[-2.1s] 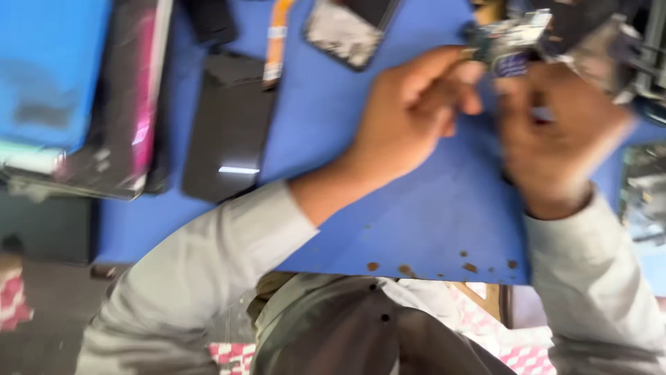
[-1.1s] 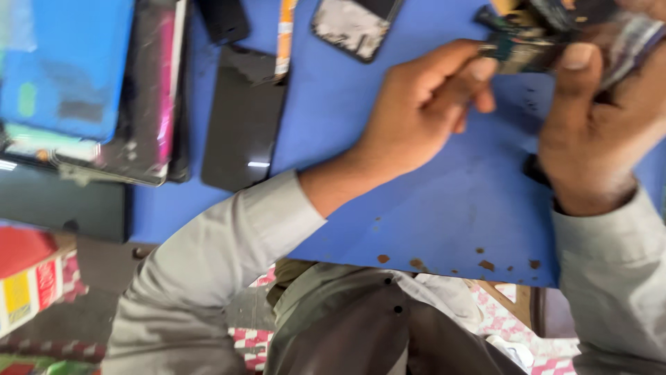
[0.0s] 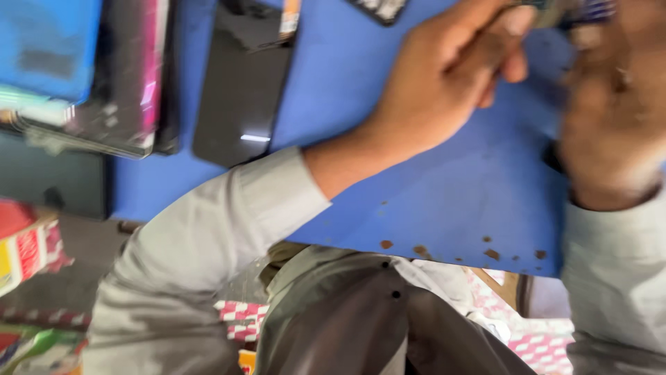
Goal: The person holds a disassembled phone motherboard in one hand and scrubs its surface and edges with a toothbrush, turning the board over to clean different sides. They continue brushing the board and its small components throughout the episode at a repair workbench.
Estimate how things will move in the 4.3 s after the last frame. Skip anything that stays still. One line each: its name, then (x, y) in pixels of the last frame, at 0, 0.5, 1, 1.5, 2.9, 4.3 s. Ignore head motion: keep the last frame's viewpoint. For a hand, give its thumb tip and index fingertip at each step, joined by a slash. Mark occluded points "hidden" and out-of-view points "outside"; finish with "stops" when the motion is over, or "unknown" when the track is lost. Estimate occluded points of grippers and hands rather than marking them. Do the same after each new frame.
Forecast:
phone motherboard: (552, 10) (528, 11) (509, 7) (520, 14) (520, 15) outside
toothbrush with pink and blue handle: (595, 12) (586, 11) (523, 33) (565, 14) hidden (514, 32)
left hand: (521, 21)/(534, 23) (498, 16)/(499, 54) (484, 15)/(491, 43) (487, 22)/(487, 53) (483, 14)/(488, 47) (486, 16)/(503, 24)
right hand: (583, 55)/(588, 12) (584, 48)/(591, 5) (536, 58)/(552, 23) (563, 38)/(569, 29) (569, 39)/(573, 24) (533, 46)/(557, 9)

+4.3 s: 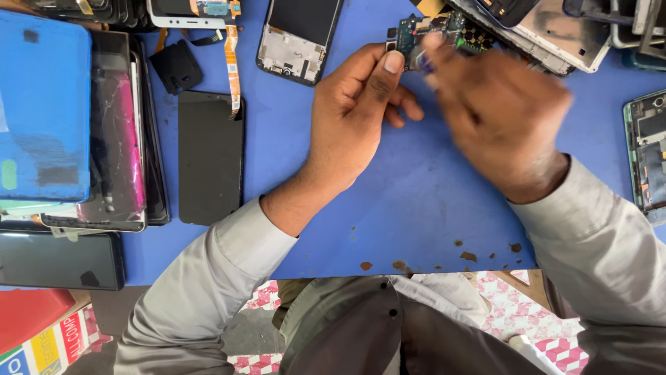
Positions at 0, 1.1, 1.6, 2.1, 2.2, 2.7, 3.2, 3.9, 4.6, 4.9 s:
phone motherboard: (414, 40) (408, 43) (418, 60) (418, 52) (424, 50) (419, 56) (423, 55) (410, 52) (407, 48) (408, 55)
toothbrush with pink and blue handle: (427, 63) (458, 45) (449, 49) (438, 55) (459, 38) (441, 55) (477, 17) (464, 30) (459, 46) (431, 80)
left hand: (398, 57)/(421, 57) (399, 57)/(403, 49) (411, 69)/(424, 52) (414, 77)/(416, 39) (416, 78)/(416, 35) (415, 71)/(417, 32) (413, 70)/(416, 35) (400, 62)/(406, 31) (389, 56)/(401, 31) (392, 58)/(400, 25)
right hand: (449, 69)/(449, 40) (461, 73)/(459, 29) (455, 67)/(463, 31) (454, 63)/(452, 29) (460, 63)/(458, 23) (450, 67)/(454, 31) (479, 40)/(478, 7) (463, 56)/(462, 16) (453, 63)/(473, 55) (432, 89)/(450, 73)

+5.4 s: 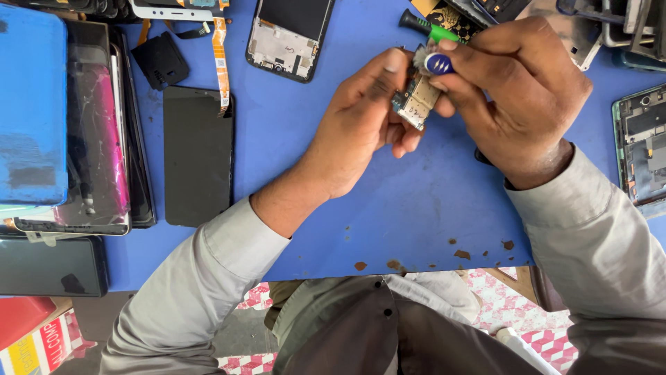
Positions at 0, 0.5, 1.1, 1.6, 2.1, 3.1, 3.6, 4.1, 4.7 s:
phone motherboard: (418, 92) (411, 62) (404, 64) (411, 61) (405, 52) (423, 36) (425, 46) (431, 41) (435, 41)
toothbrush with pink and blue handle: (439, 65) (445, 48) (432, 62) (457, 43) (418, 73) (442, 51) (458, 40) (432, 65) (441, 59)
left hand: (389, 51)/(431, 83) (376, 59)/(424, 72) (364, 50)/(422, 70) (372, 56)/(429, 61) (365, 51)/(425, 46) (393, 73)/(426, 34) (333, 58)/(428, 41) (337, 59)/(429, 46) (345, 55)/(437, 36)
right hand: (441, 80)/(456, 56) (451, 64)/(456, 25) (453, 62)/(440, 55) (467, 52)/(474, 30) (429, 74)/(437, 66) (455, 60)/(458, 38) (456, 67)/(464, 44) (443, 72)/(449, 69) (456, 70)/(453, 60)

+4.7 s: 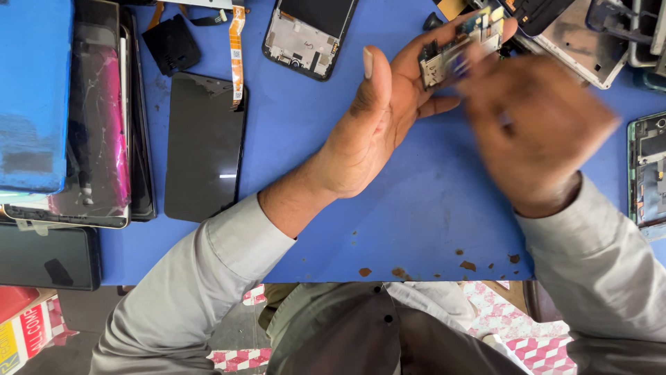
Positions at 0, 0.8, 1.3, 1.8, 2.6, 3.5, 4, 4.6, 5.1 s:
phone motherboard: (460, 48) (440, 49) (429, 42) (414, 37) (423, 76) (437, 77) (430, 75) (438, 79) (458, 83)
toothbrush with pink and blue handle: (461, 66) (435, 76) (439, 68) (474, 37) (522, 92) (529, 90) (530, 88) (534, 97) (537, 95)
left hand: (368, 56)/(459, 42) (382, 51)/(436, 39) (404, 56)/(434, 36) (414, 48)/(421, 30) (413, 81)/(436, 71) (444, 90)/(445, 69) (446, 85)/(439, 66) (457, 85)/(448, 65) (466, 91)/(456, 68)
right hand: (475, 78)/(474, 68) (460, 83)/(465, 64) (454, 77)/(460, 59) (490, 58)/(489, 27) (479, 86)/(505, 48) (490, 72)/(506, 69) (493, 82)/(504, 69) (499, 90)/(510, 76) (497, 94)/(511, 81)

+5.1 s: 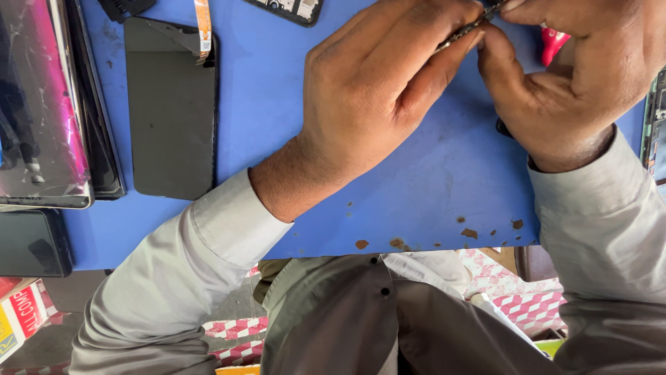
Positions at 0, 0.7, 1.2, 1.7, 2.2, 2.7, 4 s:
phone motherboard: (465, 28) (469, 33) (444, 21) (417, 11) (421, 9) (426, 6) (416, 23)
toothbrush with pink and blue handle: (553, 42) (561, 45) (554, 41) (549, 33) (586, 68) (555, 25) hidden
left hand: (477, 36)/(468, 5) (466, 51)/(469, 10) (469, 28)/(457, 5) (435, 0)/(426, 23) outside/(425, 25) outside (452, 10)/(443, 17)
right hand: (507, 43)/(524, 25) (504, 50)/(521, 35) (499, 54)/(515, 42) (491, 50)/(508, 39) (434, 68)/(444, 51) (523, 28)/(523, 12) (514, 37)/(513, 27)

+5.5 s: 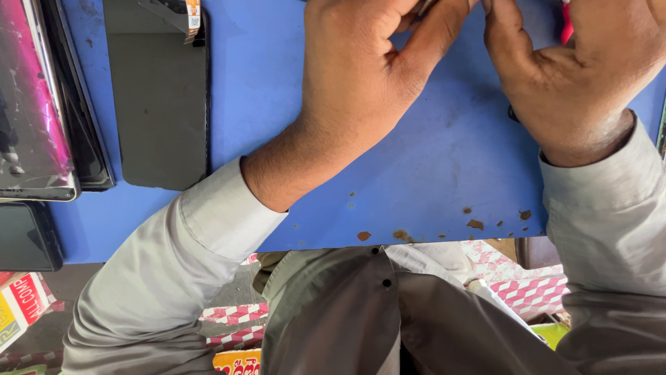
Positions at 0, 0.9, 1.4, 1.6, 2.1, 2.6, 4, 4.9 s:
phone motherboard: hidden (429, 12) hidden hidden hidden hidden outside outside
toothbrush with pink and blue handle: (567, 21) (565, 33) (568, 28) (569, 25) (574, 9) (616, 51) outside outside
left hand: outside/(450, 4) (466, 3)/(455, 8) outside/(420, 33) outside/(444, 16) outside/(384, 32) outside/(387, 26) outside outside
right hand: (529, 20)/(529, 15) (531, 23)/(530, 23) (523, 24)/(525, 25) (521, 23)/(523, 24) (531, 13)/(524, 19) (486, 20)/(486, 27) outside outside

